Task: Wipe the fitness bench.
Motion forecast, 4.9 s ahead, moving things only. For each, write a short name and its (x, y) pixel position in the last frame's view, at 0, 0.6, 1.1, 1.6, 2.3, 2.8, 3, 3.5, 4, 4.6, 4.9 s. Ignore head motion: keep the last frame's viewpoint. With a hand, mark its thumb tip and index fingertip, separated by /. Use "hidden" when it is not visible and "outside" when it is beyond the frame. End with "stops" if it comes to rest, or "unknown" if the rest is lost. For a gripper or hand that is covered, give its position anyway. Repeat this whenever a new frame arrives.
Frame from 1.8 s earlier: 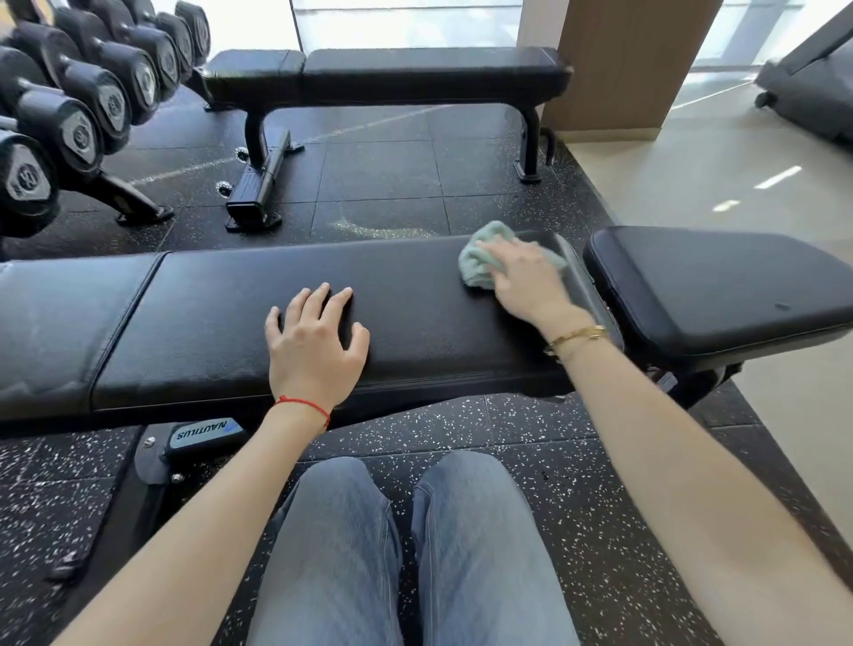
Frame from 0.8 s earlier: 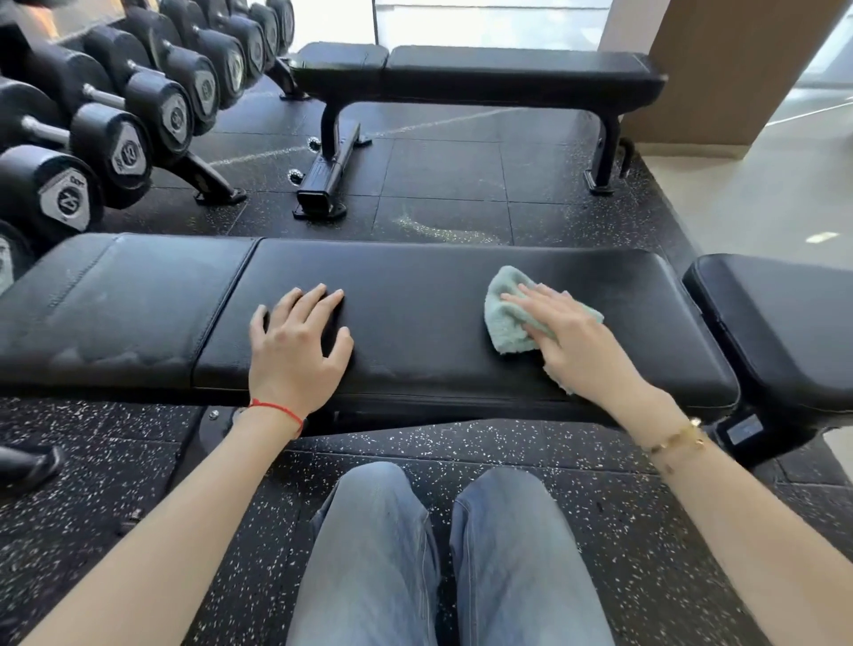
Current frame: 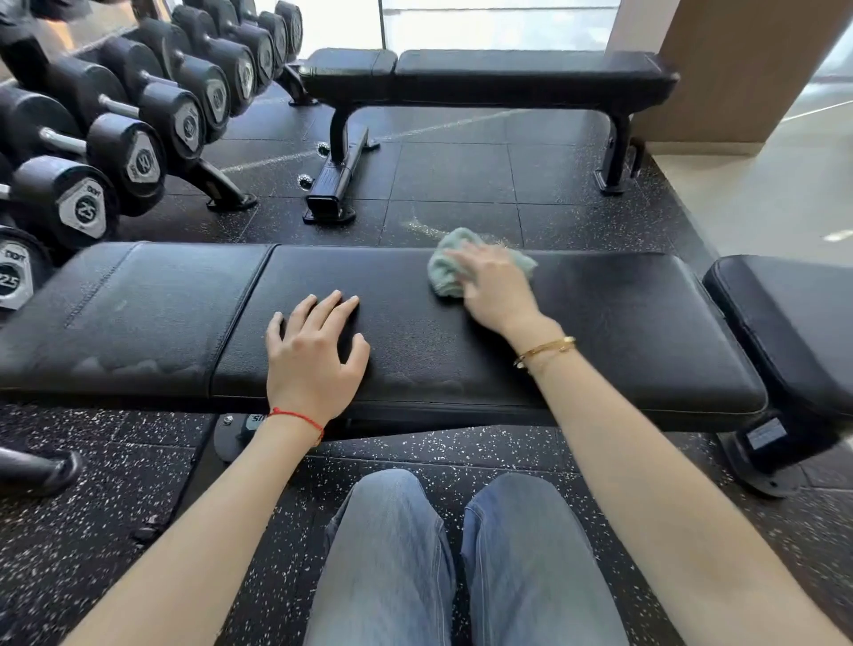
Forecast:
light green cleaning cloth: (467, 262) (453, 258) (520, 268) (560, 308) (637, 335) (817, 336) (832, 331) outside outside outside (815, 321)
left hand: (357, 335)/(351, 300) (356, 333)/(349, 300) (355, 334)/(349, 302) (355, 336)/(350, 302) (466, 330)/(466, 292) (705, 345)/(682, 305) (732, 347)/(695, 309) (734, 349)/(695, 311) (729, 349)/(692, 310) stops
right hand: (473, 283)/(446, 258) (459, 276)/(433, 250) (524, 291)/(501, 263) (581, 334)/(547, 297) (653, 357)/(620, 315) (844, 377)/(804, 319) (838, 346)/(817, 308) outside/(852, 306) outside outside (818, 341)/(787, 315)

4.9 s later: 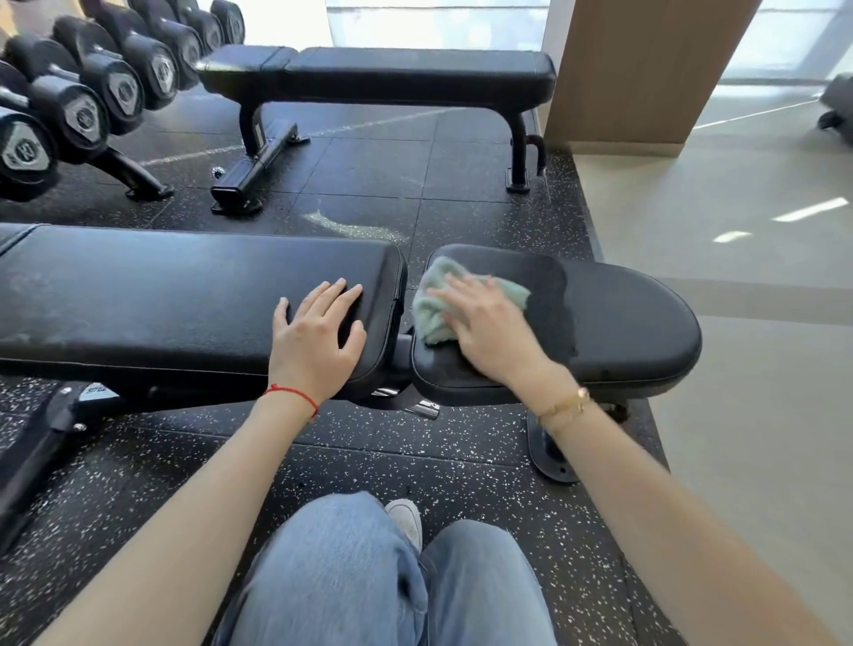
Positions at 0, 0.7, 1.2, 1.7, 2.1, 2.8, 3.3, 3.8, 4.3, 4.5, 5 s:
light green cleaning cloth: (453, 298) (552, 343) (523, 310) (576, 273) (629, 299) (536, 269) (554, 310) (511, 332) (493, 304) (575, 331) (532, 301)
left hand: (356, 321)/(356, 288) (388, 324)/(381, 291) (385, 325)/(381, 294) (391, 326)/(382, 294) (392, 328)/(383, 294) (393, 326)/(380, 295) (389, 328)/(380, 295) (388, 329)/(380, 295) stops
right hand: (453, 317)/(431, 292) (557, 366)/(535, 330) (528, 330)/(505, 303) (572, 288)/(559, 264) (640, 307)/(628, 280) (532, 278)/(516, 254) (559, 324)/(537, 293) (517, 352)/(491, 322) (493, 327)/(474, 298) (579, 349)/(561, 316) (535, 322)/(516, 291)

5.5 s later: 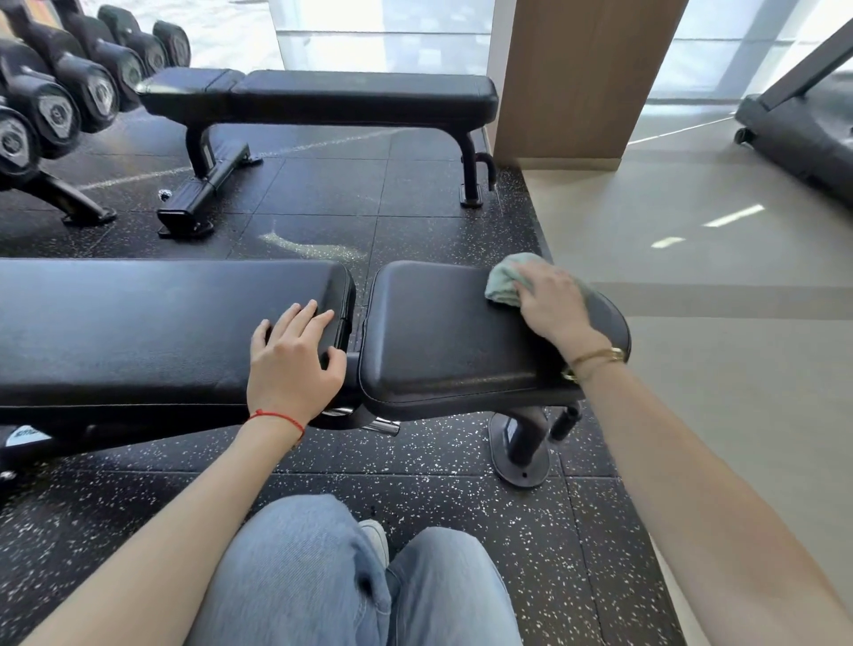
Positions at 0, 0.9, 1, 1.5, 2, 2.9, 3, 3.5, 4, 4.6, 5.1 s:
light green cleaning cloth: (521, 280) (403, 342) (427, 356) (386, 327) (430, 287) (432, 293) (415, 291) (299, 346) (294, 332) (413, 290) (508, 304)
left hand: (329, 349)/(324, 316) (325, 349)/(321, 315) (325, 349)/(321, 315) (324, 347)/(321, 315) (324, 348)/(320, 316) (292, 345)/(292, 318) (251, 348)/(249, 322) (233, 349)/(232, 322) (233, 350)/(232, 321) (294, 353)/(287, 323) (294, 353)/(287, 324)
right hand: (519, 284)/(510, 265) (407, 359)/(380, 336) (439, 373)/(408, 349) (389, 339)/(366, 317) (429, 301)/(407, 278) (427, 301)/(412, 279) (410, 292)/(397, 271) (304, 362)/(274, 333) (312, 342)/(272, 322) (415, 308)/(394, 288) (522, 322)/(498, 298)

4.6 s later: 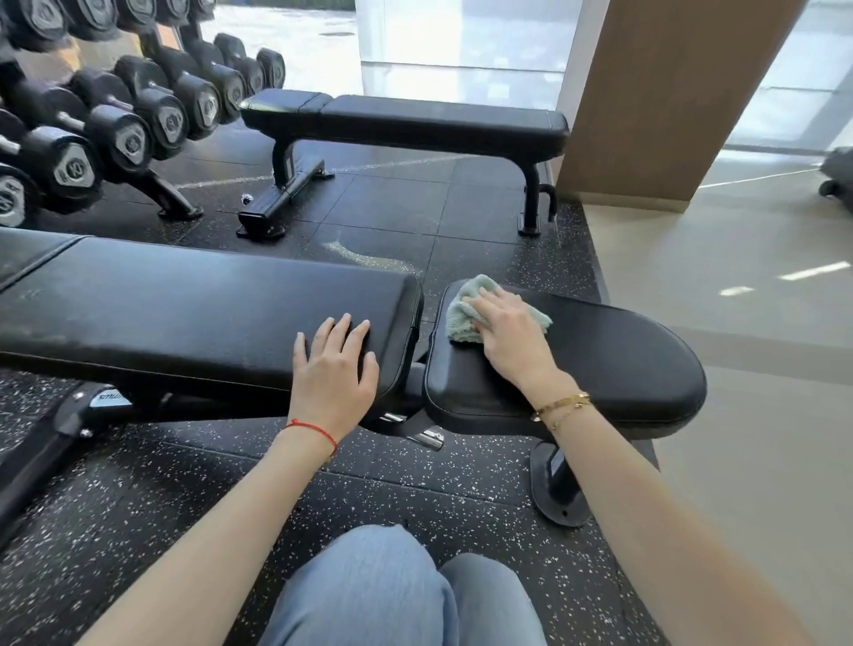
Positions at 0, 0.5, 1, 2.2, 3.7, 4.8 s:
light green cleaning cloth: (484, 309) (579, 333) (591, 370) (527, 244) outside outside
left hand: (369, 354)/(363, 325) (370, 354)/(363, 327) (389, 345)/(384, 318) (385, 277)/(389, 268) outside outside
right hand: (484, 326)/(466, 305) (592, 353)/(568, 326) (597, 391)/(572, 356) (539, 243)/(517, 233) outside outside

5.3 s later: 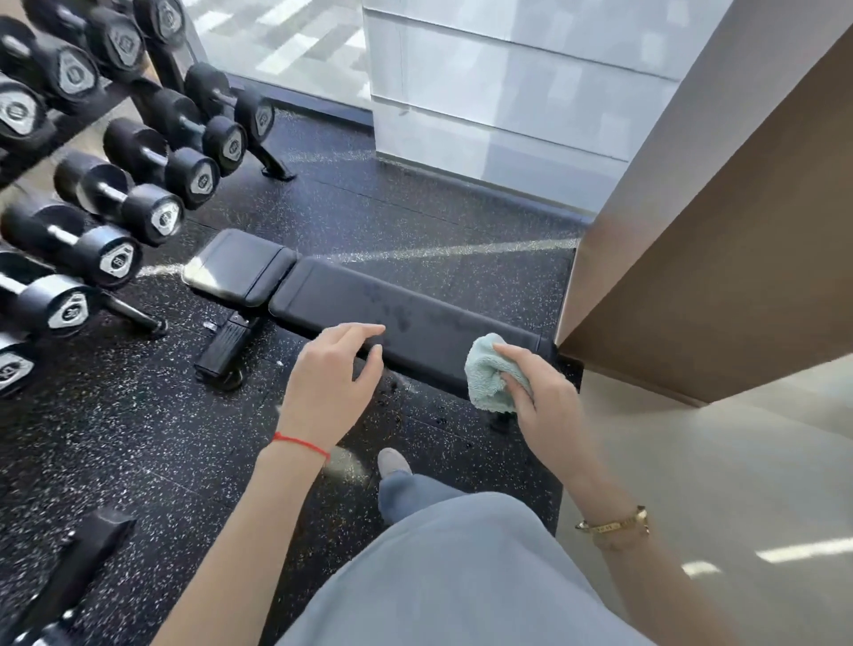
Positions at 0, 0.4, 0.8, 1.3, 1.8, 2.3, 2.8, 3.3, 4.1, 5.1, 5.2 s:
light green cleaning cloth: (494, 373) (473, 277) (512, 281) (528, 310) (483, 340) (469, 328) (487, 339) (499, 338) (499, 339) (513, 389) (527, 372)
left hand: (373, 349)/(378, 332) (382, 250)/(389, 243) (424, 245)/(433, 238) (448, 291)/(454, 280) (436, 337)/(439, 324) (432, 344)/(436, 330) (432, 345)/(435, 332) (432, 344)/(436, 331) (433, 344)/(436, 331) (451, 356)/(453, 343) (450, 356)/(453, 343)
right hand: (507, 376)/(498, 348) (484, 279)/(479, 255) (520, 286)/(515, 267) (533, 313)/(529, 301) (481, 343)/(482, 328) (461, 332)/(461, 316) (480, 341)/(483, 326) (492, 336)/(495, 322) (493, 342)/(492, 328) (509, 392)/(505, 375) (523, 372)/(523, 356)

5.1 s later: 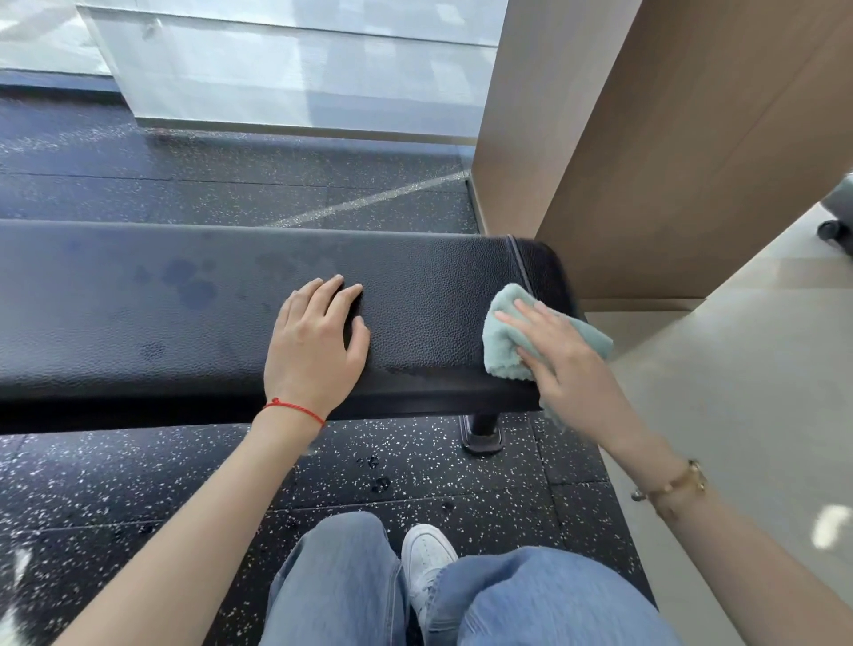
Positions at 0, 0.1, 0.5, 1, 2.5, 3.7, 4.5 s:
light green cleaning cloth: (530, 334) (534, 293) (506, 300) (537, 282) (295, 301) (311, 319) (225, 246)
left hand: (354, 317)/(349, 289) (353, 318)/(348, 290) (353, 318)/(349, 289) (353, 318)/(349, 290) (118, 309)/(109, 281) stops
right hand: (522, 346)/(499, 310) (526, 296)/(511, 264) (497, 315)/(479, 279) (528, 291)/(523, 257) (294, 311)/(256, 282) (300, 328)/(276, 291) (212, 253)/(187, 226)

